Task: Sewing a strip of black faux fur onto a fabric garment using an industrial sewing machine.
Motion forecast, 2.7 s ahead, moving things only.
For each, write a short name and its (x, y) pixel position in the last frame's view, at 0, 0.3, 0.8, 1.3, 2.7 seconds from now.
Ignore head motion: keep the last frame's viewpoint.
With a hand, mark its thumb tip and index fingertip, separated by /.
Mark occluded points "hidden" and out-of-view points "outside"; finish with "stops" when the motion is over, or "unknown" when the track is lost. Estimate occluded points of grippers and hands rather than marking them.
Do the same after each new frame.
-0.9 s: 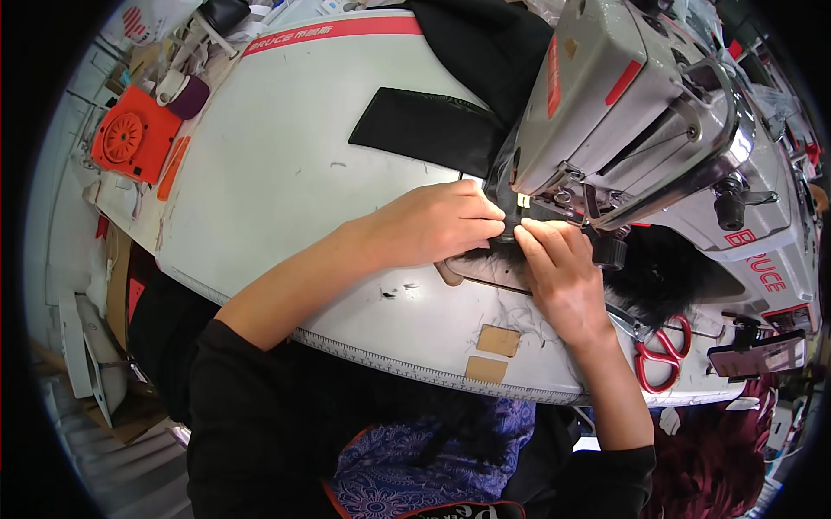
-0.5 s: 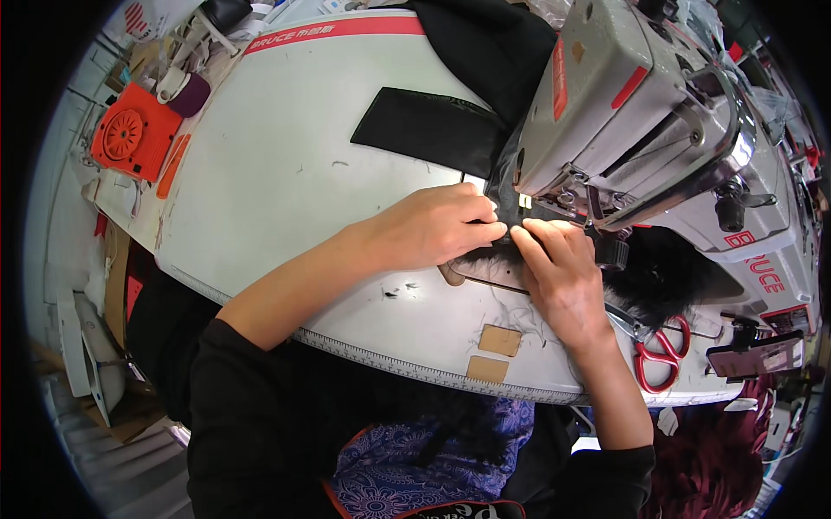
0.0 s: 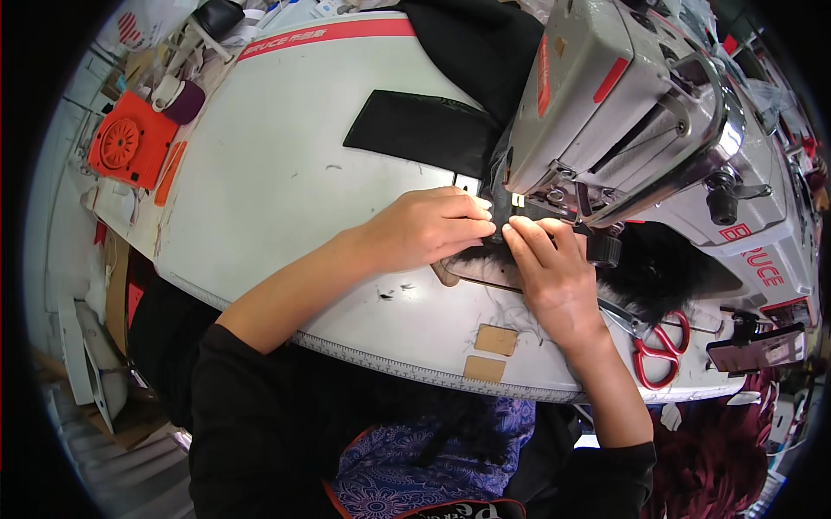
black faux fur strip: (497, 249) (510, 244) (513, 239) (512, 227) (515, 234)
left hand: (469, 244)/(489, 229) (487, 236)/(509, 225) (492, 232)/(514, 219) (487, 227)/(493, 199) (484, 272)/(496, 262)
right hand: (526, 264)/(513, 228) (547, 256)/(532, 225) (540, 242)/(539, 216) (542, 244)/(537, 218) (535, 233)/(540, 210)

